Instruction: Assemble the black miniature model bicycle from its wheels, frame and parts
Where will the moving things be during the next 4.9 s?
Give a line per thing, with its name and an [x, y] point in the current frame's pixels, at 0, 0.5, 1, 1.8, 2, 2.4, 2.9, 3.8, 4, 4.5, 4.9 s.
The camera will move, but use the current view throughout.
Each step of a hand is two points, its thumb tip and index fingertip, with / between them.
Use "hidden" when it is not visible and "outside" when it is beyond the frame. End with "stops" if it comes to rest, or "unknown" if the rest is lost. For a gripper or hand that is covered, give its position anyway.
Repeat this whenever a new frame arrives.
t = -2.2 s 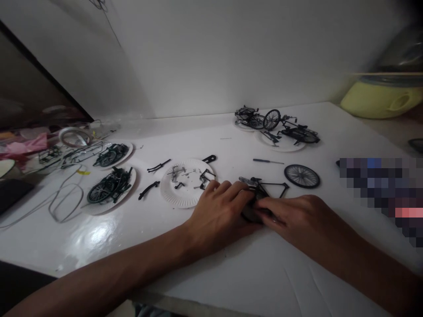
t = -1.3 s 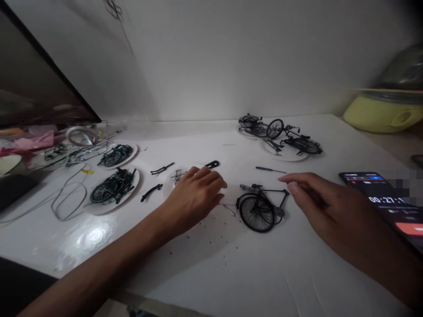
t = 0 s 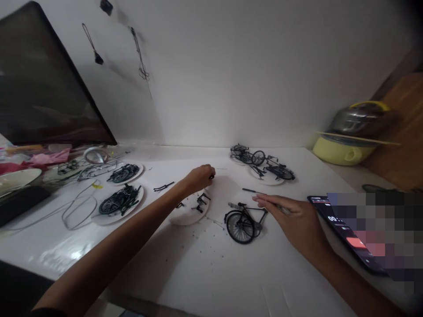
black miniature chain guard: [212, 176] [210, 200] [207, 214] [211, 238] stops
thin silver metal pin: [217, 224] [217, 224] [218, 226] [221, 231] [222, 232] [223, 245] stops
left hand: [218, 179]/[217, 175] [215, 196]/[212, 199] [214, 213]/[217, 215] [211, 218]/[210, 222] [207, 216]/[213, 218] [222, 227]/[224, 227] [230, 205]/[232, 198] [228, 209]/[226, 211] [229, 208]/[227, 210] [229, 209]/[226, 209] [223, 206]/[227, 190]
right hand: [261, 200]/[256, 196] [249, 202]/[240, 198] [252, 211]/[242, 205] [232, 241]/[224, 252] [234, 241]/[223, 247] [231, 232]/[229, 229] [247, 205]/[244, 204] [249, 215]/[244, 221] [251, 219]/[240, 223] [251, 216]/[244, 225] [254, 207]/[254, 215]

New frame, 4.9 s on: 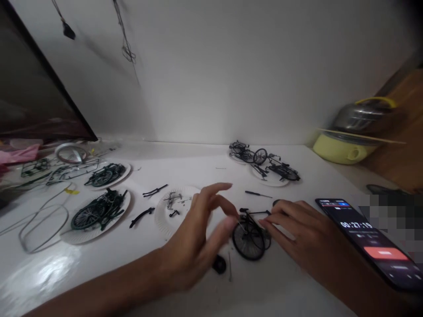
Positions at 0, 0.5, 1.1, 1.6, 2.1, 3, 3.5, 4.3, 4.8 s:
thin silver metal pin: [230, 267] [230, 267] [230, 267] [230, 267] [230, 267] [230, 267] [230, 267] [230, 267] [229, 256]
left hand: [232, 222]/[237, 201] [225, 216]/[228, 219] [210, 200]/[211, 207] [217, 223]/[213, 223] [222, 230]/[228, 235] [203, 220]/[203, 224] [187, 227]/[186, 218] [178, 196]/[182, 200] [234, 262]/[224, 270]
right hand: [268, 218]/[265, 227] [261, 222]/[250, 220] [263, 216]/[254, 208] [263, 217]/[255, 209] [270, 200]/[264, 194] [265, 211]/[258, 204] [265, 212]/[258, 203] [267, 207]/[264, 206] [263, 208]/[261, 208]

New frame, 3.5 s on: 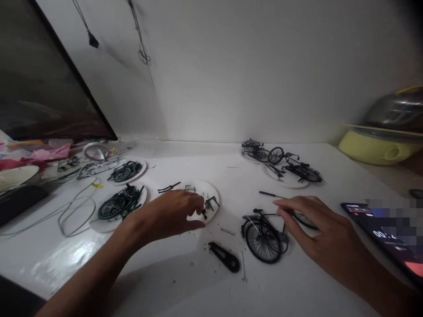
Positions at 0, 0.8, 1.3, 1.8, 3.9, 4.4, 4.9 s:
thin silver metal pin: [244, 266] [244, 266] [243, 257] [241, 248] [232, 244] stops
left hand: [201, 225]/[199, 216] [192, 195]/[195, 199] [248, 265]/[238, 272] [239, 238]/[241, 240] [200, 196]/[188, 204] [209, 213]/[204, 216] [212, 257]/[226, 256]

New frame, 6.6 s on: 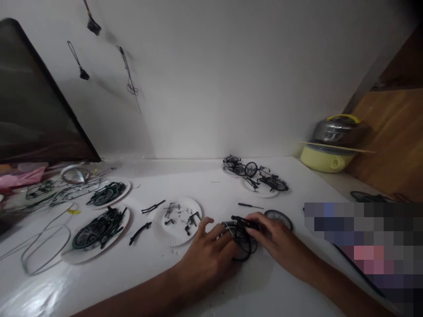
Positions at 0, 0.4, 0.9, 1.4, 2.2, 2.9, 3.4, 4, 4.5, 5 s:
black miniature chain guard: [247, 223] [247, 224] [250, 224] [248, 241] stops
left hand: [240, 260]/[234, 257] [236, 254]/[234, 256] [221, 231]/[222, 233] [226, 239]/[230, 240] [231, 236]/[236, 235] [228, 234]/[233, 236] [229, 235]/[235, 235] [214, 217]/[222, 216] [218, 224]/[226, 223] [217, 222]/[224, 221]
right hand: [248, 230]/[243, 223] [247, 230]/[244, 224] [254, 226]/[247, 220] [251, 247]/[249, 238] [248, 247]/[244, 241] [250, 246]/[242, 240] [250, 246]/[242, 240] [249, 248]/[247, 239] [250, 247]/[247, 240] [260, 239]/[254, 233]

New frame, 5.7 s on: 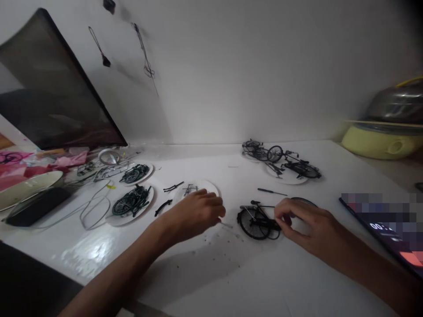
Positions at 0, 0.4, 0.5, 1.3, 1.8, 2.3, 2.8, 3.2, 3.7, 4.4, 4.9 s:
thin silver metal pin: [232, 232] hidden hidden hidden [254, 225] hidden hidden hidden hidden hidden hidden
left hand: [222, 219]/[218, 219] [226, 230]/[228, 238] [227, 230]/[228, 236] [229, 223]/[224, 226] [250, 225]/[253, 226] [225, 199]/[231, 199] [226, 200]/[231, 202] [226, 201]/[232, 203] [228, 203]/[233, 206] [241, 227]/[237, 231] [239, 223]/[238, 228]
right hand: [279, 221]/[281, 223] [277, 217]/[281, 221] [278, 217]/[281, 221] [278, 215]/[281, 216] [264, 227]/[259, 226] [261, 223]/[253, 224] [258, 228]/[245, 227] [257, 227]/[246, 225] [257, 231]/[244, 229] [253, 234]/[253, 246] [265, 224]/[254, 216]

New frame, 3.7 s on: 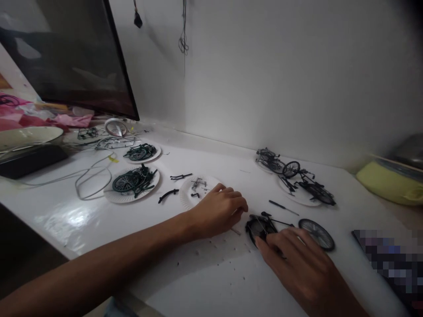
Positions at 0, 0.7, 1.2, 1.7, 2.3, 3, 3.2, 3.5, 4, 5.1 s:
left hand: [243, 209]/[247, 212] [255, 238]/[248, 241] [253, 233]/[250, 237] [258, 234]/[260, 237] [260, 232]/[262, 234] [204, 159]/[204, 161] [206, 166]/[206, 169] [211, 178]/[211, 182] [239, 231]/[246, 239] [265, 220]/[264, 222]
right hand: [275, 247]/[257, 240] [267, 248]/[263, 260] [283, 241]/[274, 230] [276, 240]/[269, 237] [276, 241]/[271, 237] [293, 232]/[289, 232] [300, 228]/[301, 231] [301, 226]/[302, 231] [299, 226]/[298, 229] [281, 225]/[284, 228]

